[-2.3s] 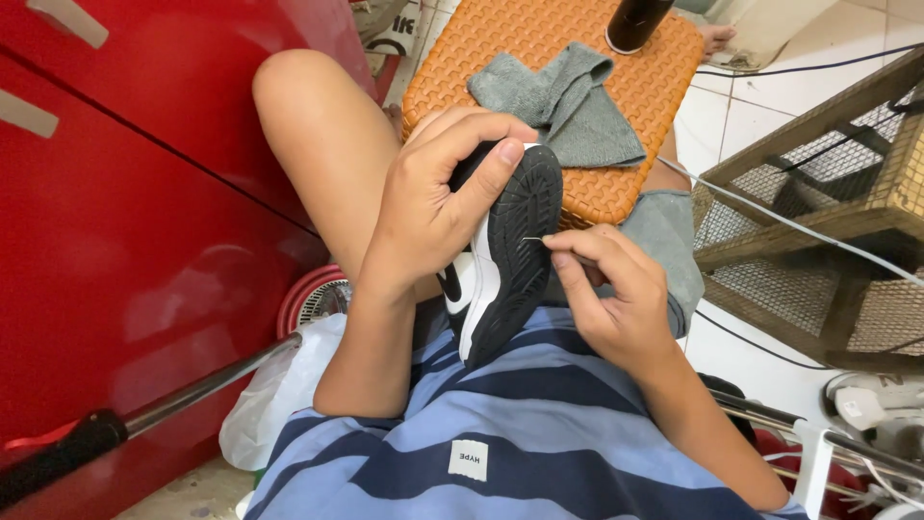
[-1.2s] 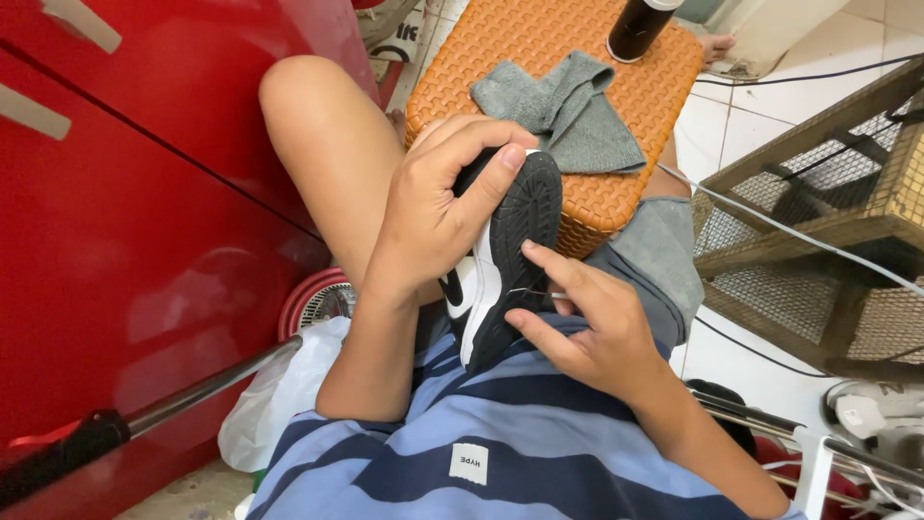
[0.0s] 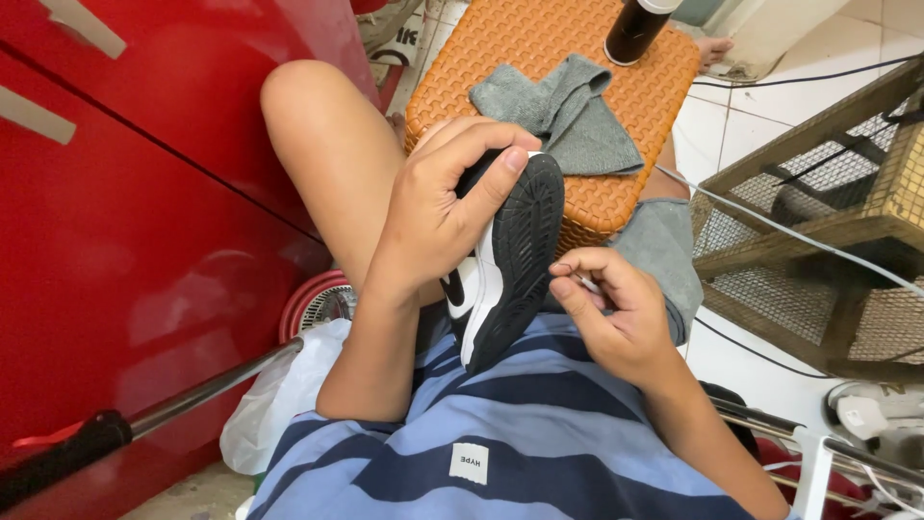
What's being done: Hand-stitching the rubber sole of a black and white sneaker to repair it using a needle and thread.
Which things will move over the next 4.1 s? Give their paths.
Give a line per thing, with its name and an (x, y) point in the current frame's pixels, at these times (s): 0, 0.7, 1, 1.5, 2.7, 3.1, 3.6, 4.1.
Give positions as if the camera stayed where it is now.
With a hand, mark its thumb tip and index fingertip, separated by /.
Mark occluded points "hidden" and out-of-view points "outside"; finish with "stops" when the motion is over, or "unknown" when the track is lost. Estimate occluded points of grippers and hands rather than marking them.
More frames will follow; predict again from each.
thin hooked metal needle tool: (586, 282) (576, 274) (565, 281) (562, 288) (561, 292) (564, 290) (575, 273) (568, 272)
right hand: (559, 283)/(560, 269) (573, 278)/(565, 266) (559, 284)/(552, 277) (552, 290)/(542, 284) (549, 293)/(541, 282) (553, 291)/(556, 278) (568, 273)/(566, 267) (564, 270)/(559, 265)

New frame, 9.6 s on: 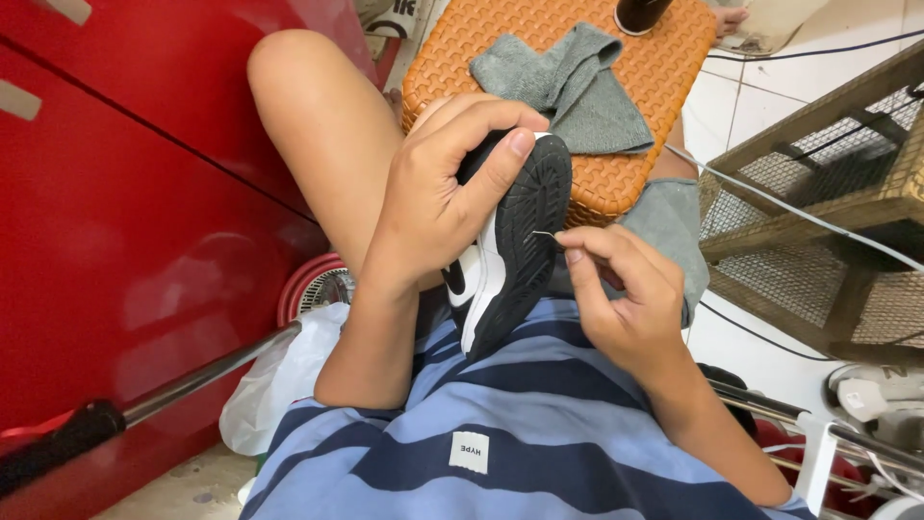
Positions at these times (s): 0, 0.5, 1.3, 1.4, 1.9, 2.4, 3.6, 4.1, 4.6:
black and white sneaker: (507, 243) (507, 242) (498, 223) (500, 224) (467, 210) (467, 210) (492, 235) stops
thin hooked metal needle tool: (575, 246) (571, 248) (593, 234) (595, 236) (627, 242) (612, 234) (560, 242) stops
left hand: (526, 136)/(542, 133) (525, 134)/(541, 132) (499, 118)/(491, 74) (523, 182)/(526, 142) (553, 216)/(550, 215) (353, 133)/(376, 137) (506, 165)/(509, 118) stops
right hand: (575, 245)/(563, 241) (568, 250)/(558, 245) (585, 242)/(580, 227) (588, 243)/(584, 228) (620, 240)/(617, 220) (600, 237)/(595, 213) (549, 236)/(541, 232) stops

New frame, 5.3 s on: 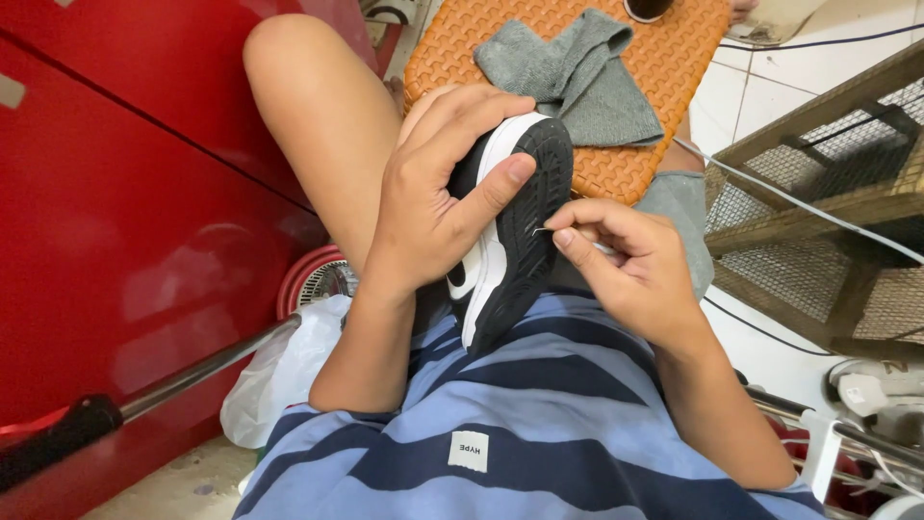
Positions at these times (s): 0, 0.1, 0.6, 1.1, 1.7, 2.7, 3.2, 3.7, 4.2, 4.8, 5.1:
black and white sneaker: (505, 233) (505, 233) (506, 235) (510, 234) (514, 235) (510, 235) (483, 221) (490, 228) (497, 232) stops
thin hooked metal needle tool: (577, 237) (581, 234) (574, 236) (584, 232) (586, 234) (586, 243) (579, 238) (557, 229) (565, 235) stops
left hand: (524, 156)/(527, 111) (525, 158)/(530, 112) (529, 160)/(534, 114) (539, 159)/(542, 111) (547, 162)/(549, 114) (538, 159)/(541, 111) (455, 109)/(474, 80) (491, 117)/(503, 80) (506, 131)/(517, 87) (508, 132)/(516, 90) (512, 137)/(520, 91)
right hand: (559, 234)/(553, 232) (564, 229)/(559, 226) (557, 232)/(551, 230) (565, 227)/(561, 226) (568, 230)/(560, 229) (570, 235)/(561, 237) (556, 233)/(556, 214) (522, 212)/(508, 201) (532, 223)/(526, 213) stops

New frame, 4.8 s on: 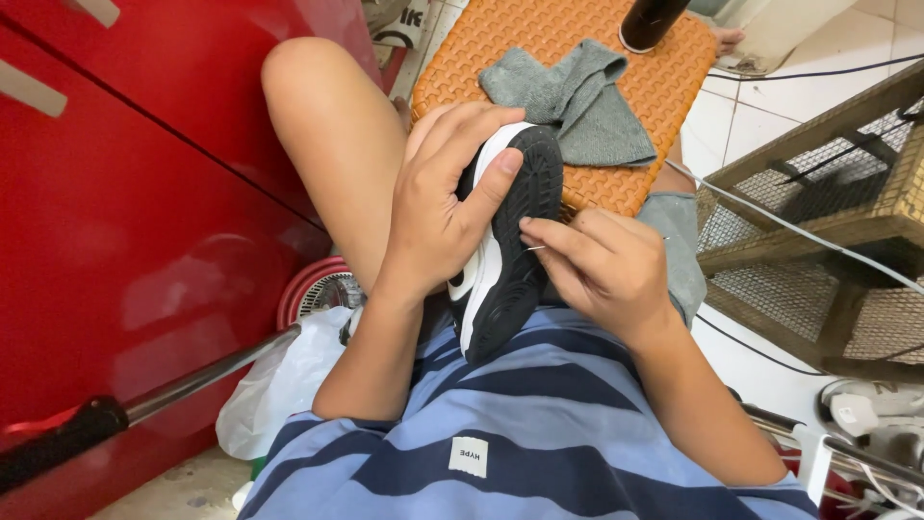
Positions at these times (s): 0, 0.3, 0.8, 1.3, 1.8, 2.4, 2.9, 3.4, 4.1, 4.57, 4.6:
thin hooked metal needle tool: (566, 250) (563, 246) (554, 239) (595, 245) (590, 257) (577, 264) (560, 253) (584, 276) (622, 288) (610, 304) (611, 304)
left hand: (514, 150)/(522, 112) (518, 154)/(526, 113) (513, 146)/(525, 115) (510, 142)/(523, 108) (523, 149)/(531, 113) (516, 151)/(524, 116) (519, 152)/(529, 119) (508, 143)/(521, 109) (529, 159)/(536, 118) (536, 164)/(543, 121) (536, 164)/(543, 121)
right hand: (536, 235)/(526, 226) (539, 230)/(526, 224) (524, 236)/(525, 216) (573, 226)/(549, 229) (545, 257)/(556, 240) (539, 244)/(528, 227) (533, 236)/(523, 215) (552, 261)/(547, 264) (577, 250)/(576, 254) (557, 270)/(561, 286) (559, 270)/(561, 285)

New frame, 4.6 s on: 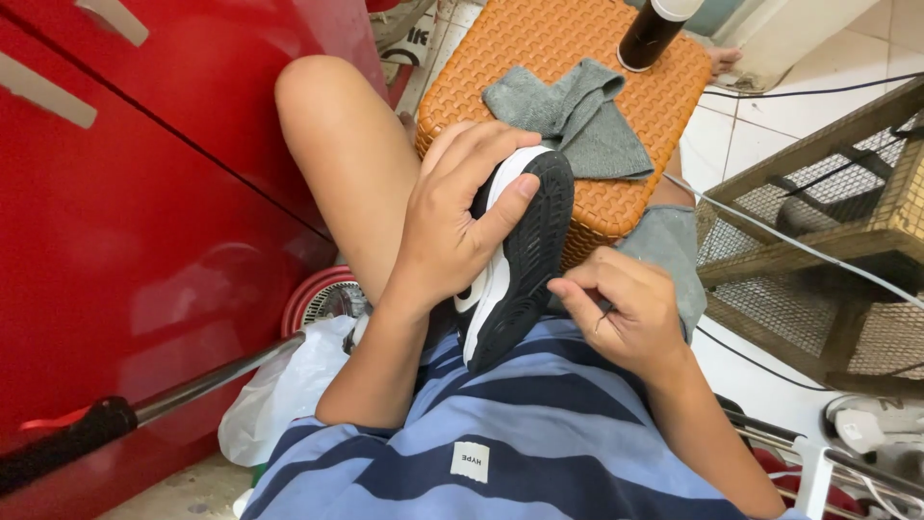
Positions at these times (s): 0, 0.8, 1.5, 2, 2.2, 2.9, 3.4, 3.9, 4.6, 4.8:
thin hooked metal needle tool: (606, 311) (598, 312) (581, 304) (585, 294) (578, 296) (581, 294) (612, 293) (613, 271) (632, 280) (637, 285)
left hand: (533, 176)/(540, 136) (529, 177)/(534, 136) (530, 177)/(537, 143) (533, 178)/(539, 146) (532, 178)/(538, 145) (528, 173)/(534, 142) (533, 175)/(538, 143) (558, 189)/(562, 150) stops
right hand: (556, 277)/(558, 292) (552, 274)/(549, 282) (527, 268)/(543, 251) (526, 278)/(560, 268) (524, 282)/(550, 256) (531, 273)/(563, 273) (582, 255)/(603, 297) (549, 255)/(592, 223) (599, 239)/(606, 216) (608, 245)/(614, 220)

